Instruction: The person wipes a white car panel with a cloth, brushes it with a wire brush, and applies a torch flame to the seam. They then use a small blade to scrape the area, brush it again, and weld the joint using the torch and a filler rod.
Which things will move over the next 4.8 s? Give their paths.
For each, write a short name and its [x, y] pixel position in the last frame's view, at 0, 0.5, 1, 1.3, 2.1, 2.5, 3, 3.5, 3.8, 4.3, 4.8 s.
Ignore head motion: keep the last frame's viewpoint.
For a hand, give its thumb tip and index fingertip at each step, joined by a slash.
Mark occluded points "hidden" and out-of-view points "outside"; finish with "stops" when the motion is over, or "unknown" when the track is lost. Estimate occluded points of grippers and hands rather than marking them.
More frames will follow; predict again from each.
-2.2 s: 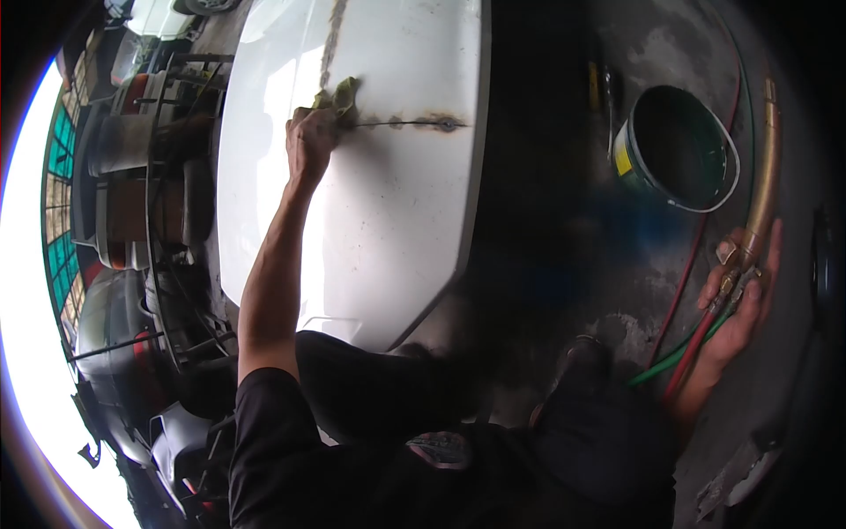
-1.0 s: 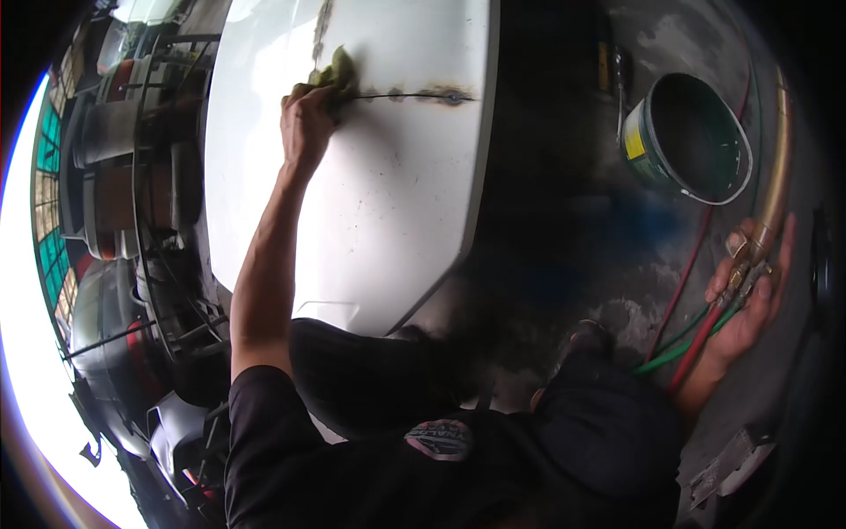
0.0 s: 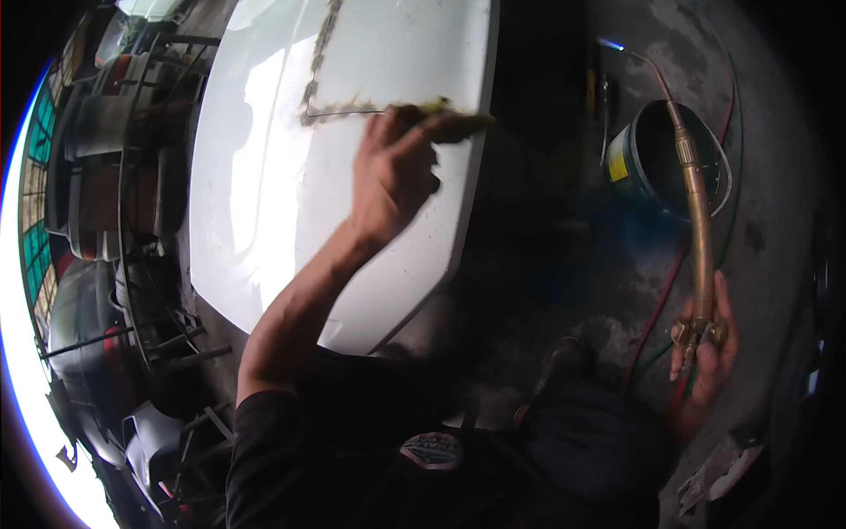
green cloth: [452, 123] [432, 111] [437, 101] [593, 203] [618, 257] stops
brass welding torch: [694, 185] [662, 171] [474, 225] [682, 219] [663, 186] [679, 240] [675, 197] [656, 164] [670, 167] stops
small flat metal blade: hidden hidden hidden hidden hidden hidden [525, 251] [388, 150] [374, 110] [372, 103] [389, 95]
left hand: [423, 156]/[449, 120] [409, 141]/[424, 125] [421, 135]/[435, 114] [561, 214]/[574, 202] [556, 255]/[563, 244] [552, 267]/[553, 257] [540, 261]/[533, 247] [391, 169]/[396, 151] [372, 110]/[380, 104] [379, 102]/[387, 102] [396, 99]/[403, 97]
right hand: [705, 343]/[719, 275] [703, 371]/[682, 279] [634, 394]/[595, 288] [700, 388]/[696, 254] [692, 364]/[678, 260] [697, 379]/[688, 259] [696, 373]/[693, 256] [685, 376]/[688, 262] [686, 378]/[693, 264] stops

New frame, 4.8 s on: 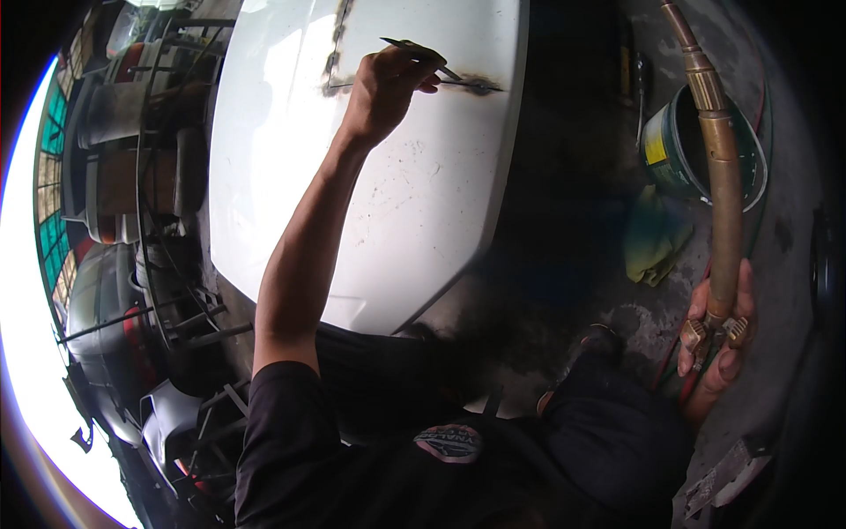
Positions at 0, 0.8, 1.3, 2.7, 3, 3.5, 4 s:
brass welding torch: [719, 145] [718, 146] [722, 145] [755, 155] [734, 152] [755, 158] [601, 168]
small flat metal blade: [423, 58] [424, 69] [430, 49] [479, 35] [481, 29] [472, 36] [470, 33]
left hand: [432, 62]/[438, 62] [431, 70]/[440, 70] [441, 55]/[442, 62] [474, 45]/[480, 43] [474, 49]/[485, 43] [476, 37]/[479, 29] [466, 43]/[462, 38]
right hand: [730, 365]/[738, 250] [729, 365]/[738, 251] [729, 364]/[740, 252] [743, 356]/[756, 253] [739, 361]/[749, 252] [747, 354]/[756, 253] [687, 394]/[693, 284]

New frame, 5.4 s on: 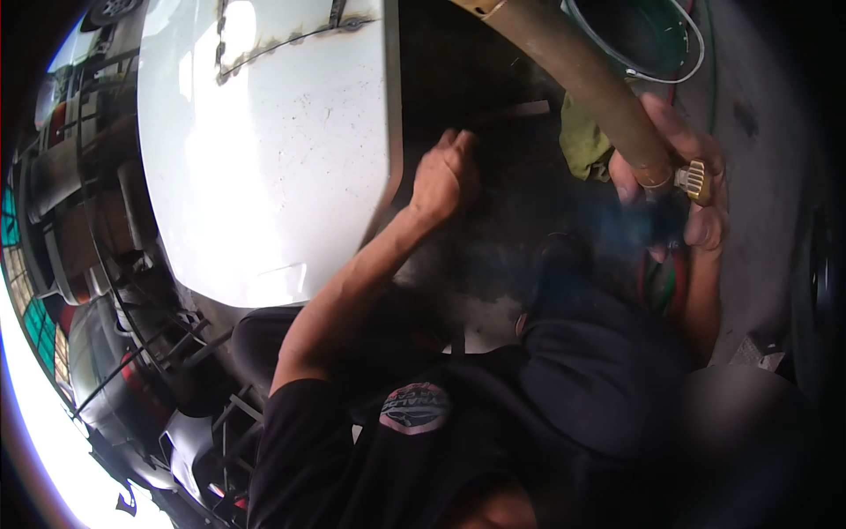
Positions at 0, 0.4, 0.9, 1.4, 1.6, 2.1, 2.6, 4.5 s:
brass welding torch: [562, 56] [503, 31] [510, 45] [507, 52] [490, 68] [464, 70] [463, 74] [448, 80]
thin coiled filler wire: hidden hidden [435, 183] [271, 179] [213, 172] [195, 125] [211, 152] [237, 134]
left hand: [468, 156]/[471, 148] [471, 146]/[450, 131] [431, 232]/[430, 220] [263, 197]/[272, 169] [219, 188]/[228, 158] [186, 134]/[194, 128] [201, 159]/[213, 158] [229, 139]/[241, 142]
right hand: [692, 249]/[619, 95] [678, 235]/[617, 105] [664, 234]/[619, 111] [662, 205]/[601, 108] [653, 190]/[584, 117] [606, 165]/[549, 107] [605, 166]/[546, 109] [569, 151]/[525, 111]

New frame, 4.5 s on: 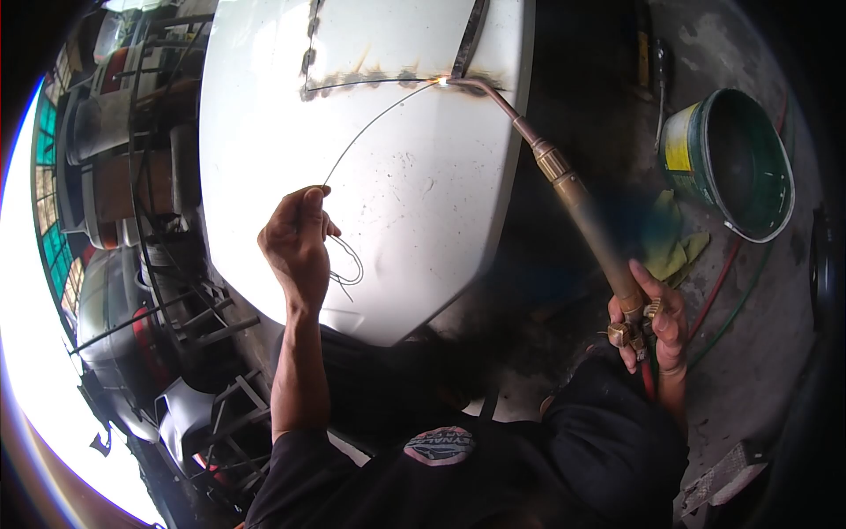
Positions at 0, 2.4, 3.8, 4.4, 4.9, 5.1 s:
brass welding torch: [571, 196] [571, 196] [574, 200] [592, 205] [570, 304] [575, 265]
thin coiled filler wire: [325, 184] [326, 182] [327, 184] [513, 289] hidden hidden
left hand: [316, 190]/[327, 192] [314, 189]/[327, 190] [316, 190]/[329, 193] [491, 312]/[489, 307] [573, 247]/[565, 213] [599, 286]/[600, 247]
right hand: [659, 316]/[632, 255] [658, 318]/[633, 257] [661, 322]/[635, 261] [694, 389]/[689, 301] [648, 408]/[642, 352] [659, 409]/[656, 340]

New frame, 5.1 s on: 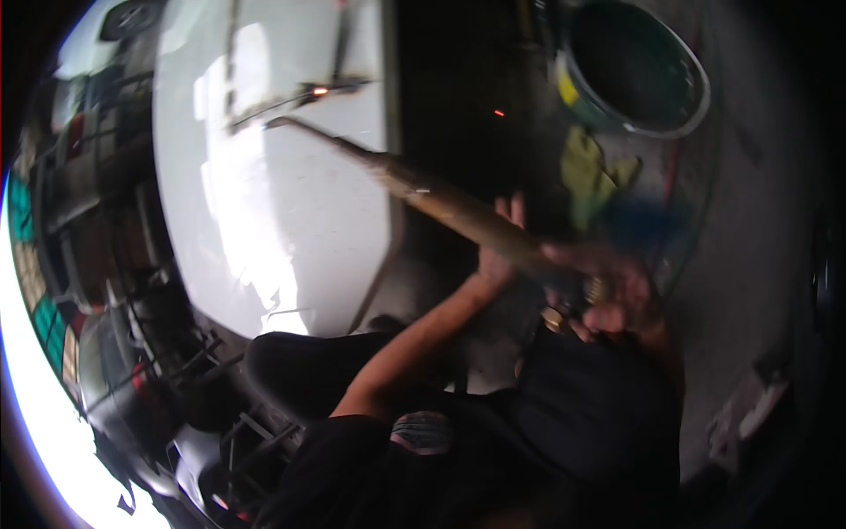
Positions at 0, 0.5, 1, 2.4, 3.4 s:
brass welding torch: [430, 196] [470, 160] [469, 115] [539, 115] [527, 93]
small flat metal blade: [342, 42] [342, 42] [342, 42] outside hidden
wooden wire brush: [447, 243] [442, 231] [284, 130] outside [262, 125]
left hand: [527, 234]/[517, 197] [430, 292]/[420, 261] [290, 181]/[275, 148] [323, 26]/[320, 3] [262, 166]/[255, 135]
right hand: [587, 324]/[546, 246] [617, 326]/[581, 221] [619, 318]/[580, 189] [658, 357]/[648, 223] [650, 332]/[626, 196]

